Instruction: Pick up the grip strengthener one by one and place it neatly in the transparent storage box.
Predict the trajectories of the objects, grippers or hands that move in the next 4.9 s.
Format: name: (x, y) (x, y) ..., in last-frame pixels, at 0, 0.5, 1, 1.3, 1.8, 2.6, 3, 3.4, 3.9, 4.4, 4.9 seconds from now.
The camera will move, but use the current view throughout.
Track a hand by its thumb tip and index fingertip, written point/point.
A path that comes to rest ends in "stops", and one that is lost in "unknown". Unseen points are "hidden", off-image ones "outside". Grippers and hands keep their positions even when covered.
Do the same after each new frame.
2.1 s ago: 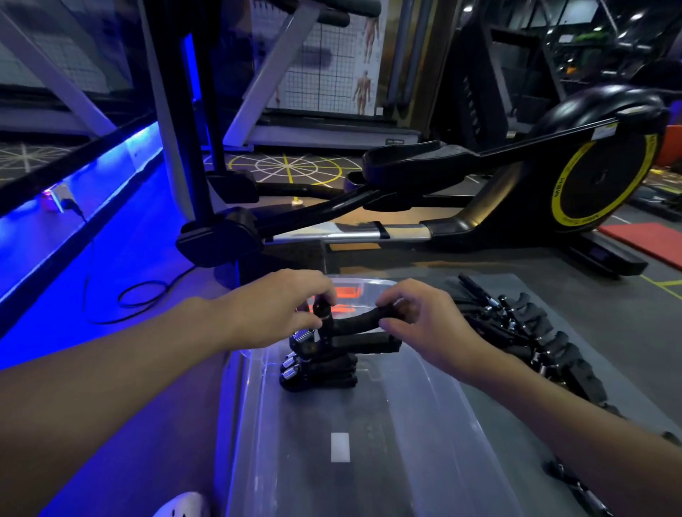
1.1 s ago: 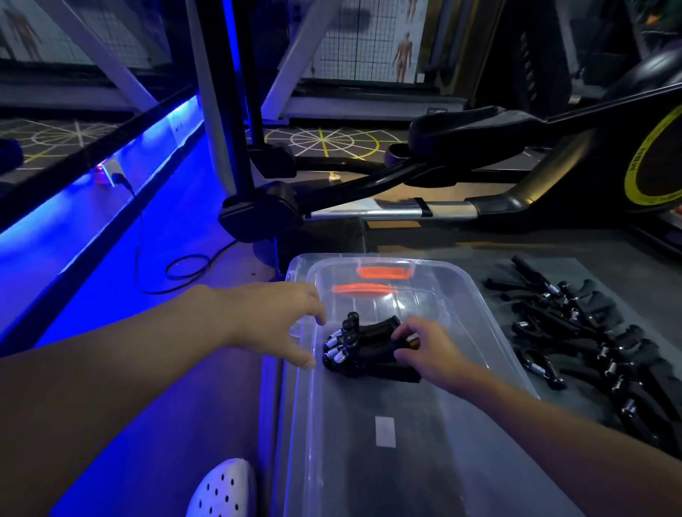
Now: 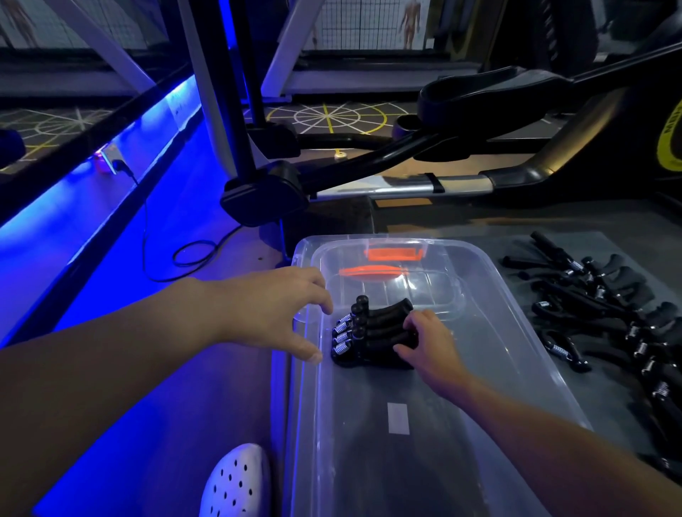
black grip strengthener: hidden hidden hidden hidden hidden hidden hidden outside (654, 464) (637, 456) (640, 383)
left hand: (326, 357)/(340, 310) (323, 365)/(342, 309) (323, 365)/(342, 309) (323, 366)/(342, 309) (324, 365)/(342, 308) (456, 323)/(450, 297) (636, 420)/(590, 345) (626, 447)/(587, 378) (645, 454)/(588, 386) (648, 453)/(591, 387) (619, 380)/(594, 351)
right hand: (397, 349)/(407, 335) (396, 347)/(408, 335) (395, 349)/(409, 337) (396, 349)/(408, 336) (394, 348)/(409, 334) (518, 286)/(529, 278) (643, 405)/(659, 402) outside (648, 496)/outside (619, 494)/(654, 445) (632, 407)/outside

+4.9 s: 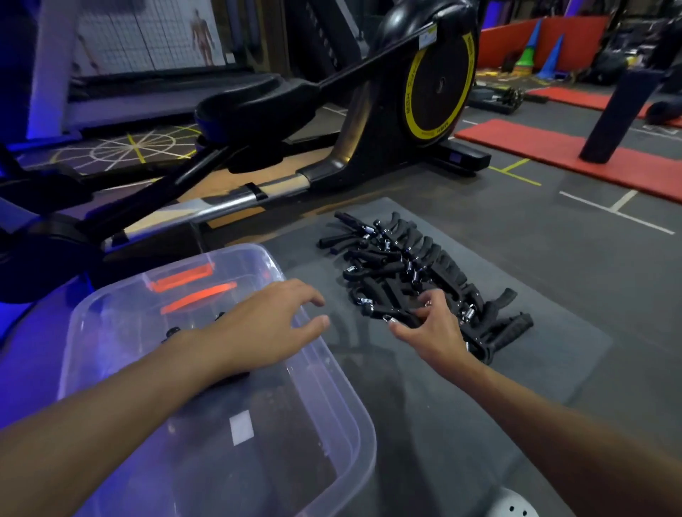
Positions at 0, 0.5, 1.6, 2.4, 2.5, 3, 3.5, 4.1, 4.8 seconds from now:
black grip strengthener: (389, 305) (299, 254) (176, 320) (179, 337) (180, 342) (193, 382) (192, 392) (201, 394) (201, 390)
left hand: (333, 315)/(328, 299) (264, 255)/(259, 256) (137, 305)/(147, 288) (126, 325)/(141, 314) (123, 330)/(135, 324) (81, 407)/(94, 367) (73, 434)/(92, 364) stops
right hand: (388, 324)/(415, 303) (291, 291)/(328, 257) (232, 282)/(209, 257) (215, 316)/(191, 306) (215, 321)/(194, 315) (221, 358)/(200, 355) (215, 372)/(196, 367) (232, 378)/(224, 366) (228, 375)/(234, 359)

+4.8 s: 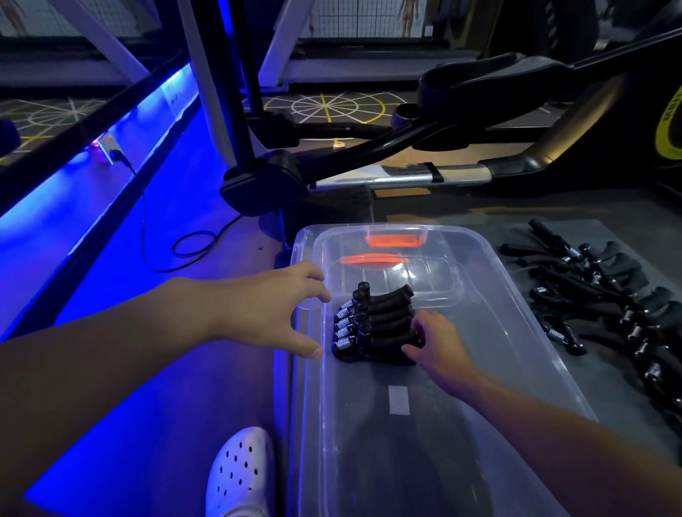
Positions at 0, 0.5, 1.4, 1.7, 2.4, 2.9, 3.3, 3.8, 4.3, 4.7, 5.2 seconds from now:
black grip strengthener: hidden hidden hidden hidden hidden (681, 382) (674, 385) (648, 386) (646, 357) (617, 296) (530, 268)
left hand: (327, 349)/(338, 294) (327, 350)/(338, 295) (326, 353)/(336, 296) (336, 338)/(344, 290) (564, 346)/(546, 311) (621, 398)/(575, 344) (618, 400)/(578, 347) (626, 399)/(581, 347) (618, 387)/(586, 343) (578, 337)/(570, 305) (504, 289)/(504, 264)
right hand: (405, 348)/(417, 337) (398, 348)/(404, 316) (394, 348)/(406, 315) (401, 337)/(414, 293) (612, 352)/(636, 321) (659, 398)/outside (647, 394)/outside (625, 400)/(633, 381) (634, 347)/(658, 338) (639, 268)/(661, 248) (569, 228)/(589, 209)

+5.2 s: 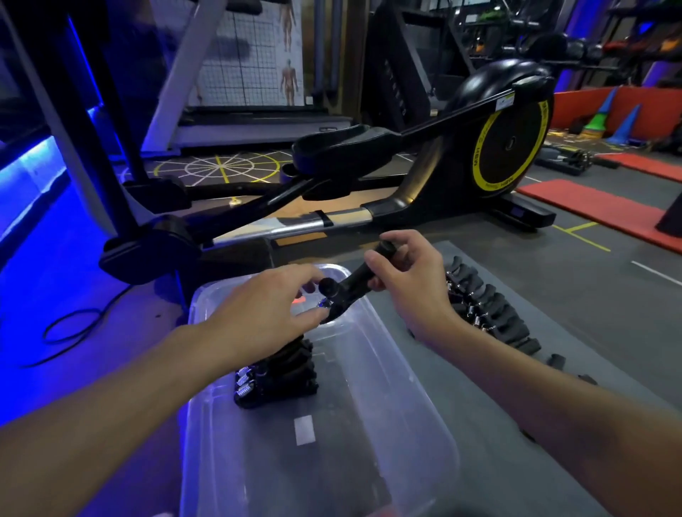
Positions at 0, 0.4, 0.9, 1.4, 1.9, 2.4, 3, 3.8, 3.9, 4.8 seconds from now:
black grip strengthener: (350, 288) (302, 320) (282, 350) (280, 360) (276, 379) (275, 399) stops
left hand: (331, 307)/(331, 288) (292, 319)/(294, 297) (262, 344)/(270, 328) (253, 345)/(262, 332) (231, 365)/(244, 354) (219, 391)/(225, 359) (220, 392)/(227, 360) (213, 402)/(226, 351) (211, 404)/(225, 349) (246, 341)/(246, 312)
right hand: (369, 256)/(378, 242) (333, 284)/(343, 286) (318, 336)/(306, 322) (312, 348)/(298, 331) (305, 367)/(290, 355) (300, 385)/(285, 372) (303, 394)/(303, 377) (295, 390)/(309, 372) (295, 390)/(309, 372) (297, 354)/(305, 343)

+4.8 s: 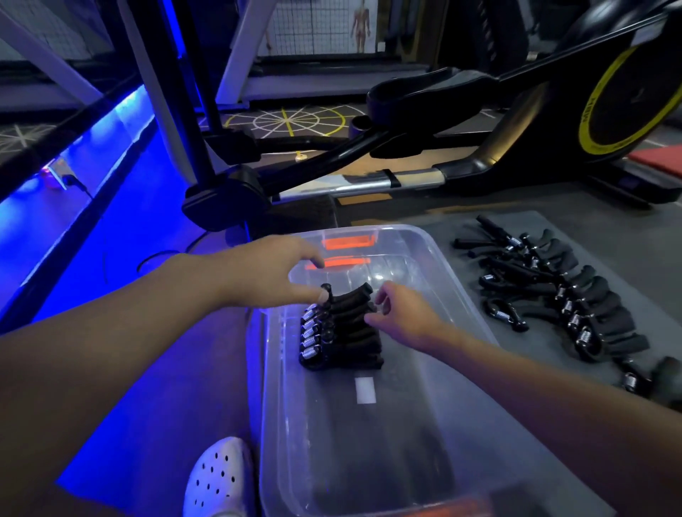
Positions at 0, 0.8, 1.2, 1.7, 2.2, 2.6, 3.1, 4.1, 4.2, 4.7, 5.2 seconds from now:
black grip strengthener: hidden hidden (586, 293) (581, 295) (589, 301) (629, 314) (622, 253) (421, 252) (414, 248) (368, 255) (378, 256)
left hand: (327, 296)/(326, 266) (521, 284)/(504, 254) (530, 287)/(499, 273) (535, 292)/(507, 283) (534, 291)/(505, 284) (556, 297)/(522, 289) (571, 268)/(558, 243) (395, 257)/(392, 240) (388, 256)/(382, 247) (342, 235)/(345, 243) (339, 252)/(353, 216)
right hand: (369, 315)/(379, 306) (562, 288)/(561, 290) (559, 280)/(565, 273) (565, 285)/(564, 264) (575, 286)/(576, 281) (614, 301)/(624, 302) (588, 233)/(611, 235) (406, 230)/(420, 231) (399, 226)/(414, 230) (404, 259)/(404, 237) (428, 244)/(426, 232)

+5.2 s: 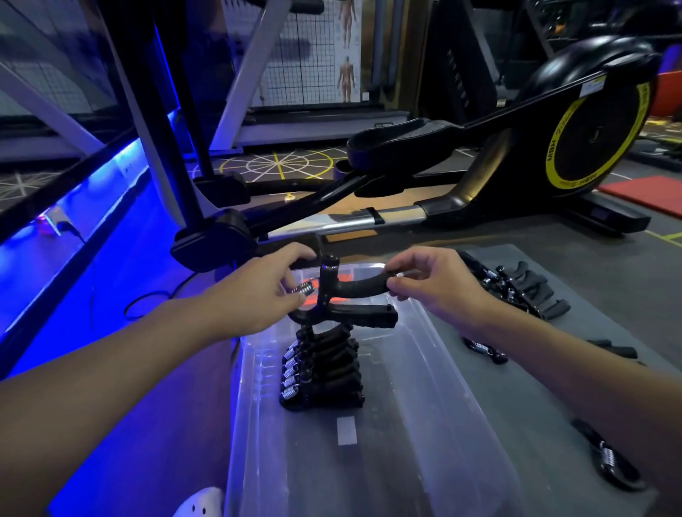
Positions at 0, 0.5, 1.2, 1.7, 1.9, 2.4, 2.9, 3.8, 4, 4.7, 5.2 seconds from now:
black grip strengthener: (336, 298) (331, 326) (339, 356) (334, 401) (335, 408) (331, 404) (330, 405) (319, 412) stops
left hand: (306, 294)/(319, 260) (311, 310)/(325, 295) (278, 337)/(291, 331) (264, 399)/(275, 359) (260, 409)/(275, 363) (262, 408)/(277, 363) (262, 408)/(276, 365) (350, 322)/(347, 313) (419, 334)/(418, 324) (517, 403)/(494, 377) (518, 402)/(493, 377)
right hand: (389, 284)/(386, 273) (374, 303)/(370, 296) (362, 343)/(354, 337) (351, 390)/(339, 380) (351, 396)/(339, 387) (358, 402)/(355, 388) (359, 399)/(361, 386) (381, 323)/(382, 313) (456, 327)/(453, 322) (609, 399)/(631, 399) (596, 405)/(612, 397)

